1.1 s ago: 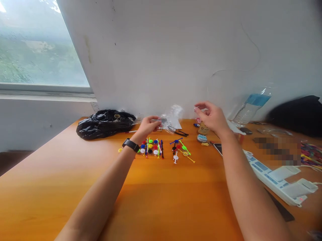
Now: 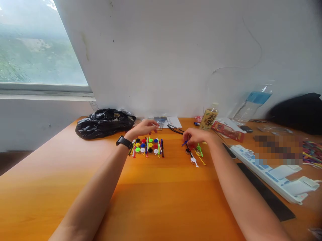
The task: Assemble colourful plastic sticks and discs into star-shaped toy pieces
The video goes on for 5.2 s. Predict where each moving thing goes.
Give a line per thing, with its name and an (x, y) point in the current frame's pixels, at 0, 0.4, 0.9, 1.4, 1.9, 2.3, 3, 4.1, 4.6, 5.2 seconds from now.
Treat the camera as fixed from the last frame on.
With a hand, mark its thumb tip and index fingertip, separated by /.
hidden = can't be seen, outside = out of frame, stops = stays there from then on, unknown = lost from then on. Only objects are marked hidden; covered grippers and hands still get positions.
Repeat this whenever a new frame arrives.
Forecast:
blue plastic stick: (185, 143) (178, 128) (172, 129) (173, 134) (175, 142) (178, 142) stops
blue plastic disc: (186, 142) (180, 136) (170, 127) (168, 133) (167, 137) (165, 141) stops
black plastic stick: (185, 146) (185, 146) (185, 146) (185, 146) (185, 145) (185, 145) (178, 131) (177, 142) stops
black plastic disc: (188, 151) (188, 151) (188, 151) (188, 151) (188, 148) (188, 147) (176, 130) hidden hidden (167, 146)
left hand: (160, 128)/(160, 128) (167, 129)/(168, 126) (171, 131)/(171, 128) (170, 136)/(170, 134) (171, 144)/(171, 143) (166, 143)/(168, 140) (170, 135)/(170, 130) (171, 149)/(172, 148) (171, 151)/(170, 145) (169, 140)/(169, 140)
right hand: (187, 145)/(186, 141) (176, 129)/(179, 129) (170, 130)/(170, 128) (168, 134)/(169, 132) (172, 140)/(172, 137) (190, 150)/(188, 146) (177, 132)/(177, 130) (174, 142)/(173, 139) (175, 142)/(173, 138) (192, 147)/(193, 144)

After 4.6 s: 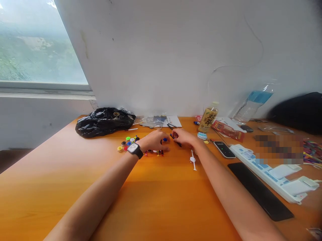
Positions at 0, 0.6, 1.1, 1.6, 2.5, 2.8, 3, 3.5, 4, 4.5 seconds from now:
red plastic stick: hidden (190, 142) (171, 125) (171, 130) (175, 146) stops
red plastic disc: hidden hidden (170, 123) (169, 134) (167, 151) (167, 150) stops
white plastic stick: (193, 160) (193, 160) (193, 160) (193, 160) (194, 162) (194, 162) (192, 158) (173, 144) (171, 130) (172, 128)
white plastic disc: (193, 159) (193, 159) (193, 159) (193, 159) (193, 159) (193, 159) (190, 154) (180, 140) (170, 127) (171, 128)
left hand: (170, 150)/(169, 144) (168, 139)/(168, 138) (172, 127)/(172, 123) (171, 137)/(169, 136) (168, 154)/(170, 148) (168, 152)/(170, 146) (169, 149)/(171, 144) (167, 148)/(168, 146) (174, 134)/(175, 130) (173, 131)/(173, 128)
right hand: (174, 141)/(172, 137) (191, 146)/(192, 143) (169, 124)/(170, 122) (172, 131)/(170, 131) (193, 163)/(192, 154) (194, 163)/(189, 154) (191, 158)/(188, 152) (173, 144)/(170, 142) (172, 132)/(169, 124) (172, 130)/(171, 126)

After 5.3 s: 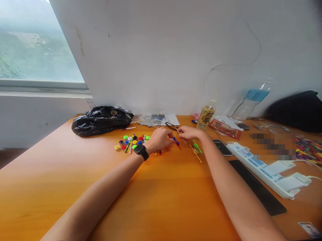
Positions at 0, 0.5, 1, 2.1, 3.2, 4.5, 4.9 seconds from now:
lime green plastic stick: (197, 146) (197, 145) (194, 135) (176, 133) (173, 140) stops
green plastic disc: (196, 145) (196, 146) (194, 135) (177, 146) (168, 142) stops
yellow plastic stick: (196, 154) (196, 154) (196, 154) (196, 154) (179, 127) (168, 120) (170, 123)
yellow plastic disc: (196, 151) (196, 151) (196, 151) (196, 151) (179, 127) (169, 121) (172, 137)
left hand: (173, 140)/(173, 140) (168, 140)/(172, 140) (169, 134)/(172, 132) (179, 148)/(181, 148) (175, 132)/(177, 126) (169, 124)/(171, 122) (170, 128)/(172, 127)
right hand: (178, 138)/(179, 138) (196, 145)/(198, 142) (194, 137)/(193, 134) (176, 138)/(176, 137) (177, 130)/(180, 131) (170, 122)/(170, 121) (169, 125)/(171, 126)

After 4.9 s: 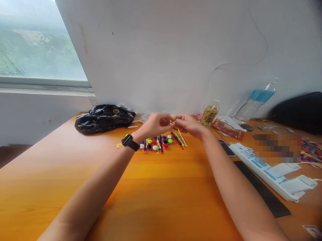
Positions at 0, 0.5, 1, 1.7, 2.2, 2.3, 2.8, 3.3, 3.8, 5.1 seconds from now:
yellow plastic stick: (174, 123) (175, 135) hidden hidden hidden hidden hidden hidden hidden hidden
yellow plastic disc: (175, 136) (177, 153) hidden hidden (171, 145) (171, 145) hidden hidden hidden hidden
pile of colourful sticks and discs: (151, 143) (151, 143) (151, 143) (151, 143) (151, 143) (151, 143) (151, 142) (157, 142) (158, 143) (159, 149)
left hand: (173, 127)/(175, 126) (179, 156)/(179, 154) (174, 147)/(173, 140) (172, 146)/(173, 142) (157, 129)/(158, 126) (148, 131)/(150, 126) (142, 143)/(144, 133) (152, 143)/(153, 133) (152, 142)/(153, 135) (145, 139)/(145, 139)
right hand: (172, 124)/(174, 125) (174, 140)/(174, 136) (174, 141)/(177, 135) (177, 144)/(175, 138) (172, 130)/(172, 129) (170, 133)/(169, 130) (165, 147)/(162, 136) unknown

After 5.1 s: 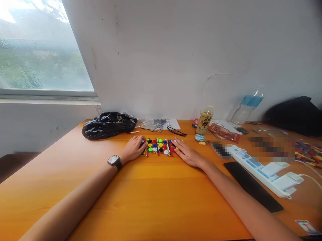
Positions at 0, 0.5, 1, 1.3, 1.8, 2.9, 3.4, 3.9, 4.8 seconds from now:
lime green plastic stick: hidden (145, 146) (145, 146) (145, 146) (145, 146) hidden hidden hidden (164, 156)
left hand: (147, 143)/(146, 143) (133, 129)/(138, 132) (137, 134)/(137, 133) (157, 152)/(156, 152) (145, 143)/(146, 143) (144, 145)/(145, 146) (144, 144)/(145, 146) (144, 142)/(145, 144) (162, 158)/(163, 158)

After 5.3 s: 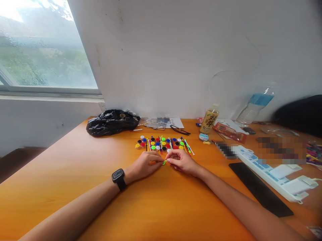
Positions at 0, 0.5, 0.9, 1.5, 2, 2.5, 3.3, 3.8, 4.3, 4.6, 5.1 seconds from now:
left hand: (163, 162)/(166, 164) (164, 165)/(165, 168) (164, 167)/(164, 168) (151, 147)/(155, 146) (138, 137)/(140, 134) (145, 144)/(145, 144) (145, 143)/(146, 142) (143, 138)/(143, 143) (146, 146)/(146, 146) stops
right hand: (165, 160)/(167, 160) (167, 161)/(168, 162) (166, 160)/(168, 161) (171, 149)/(173, 159) (171, 155)/(171, 159) (170, 156)/(169, 160) (170, 154)/(169, 157) (170, 155)/(169, 160) (177, 149)/(173, 156) (173, 153)/(170, 160) (167, 162)/(163, 159)

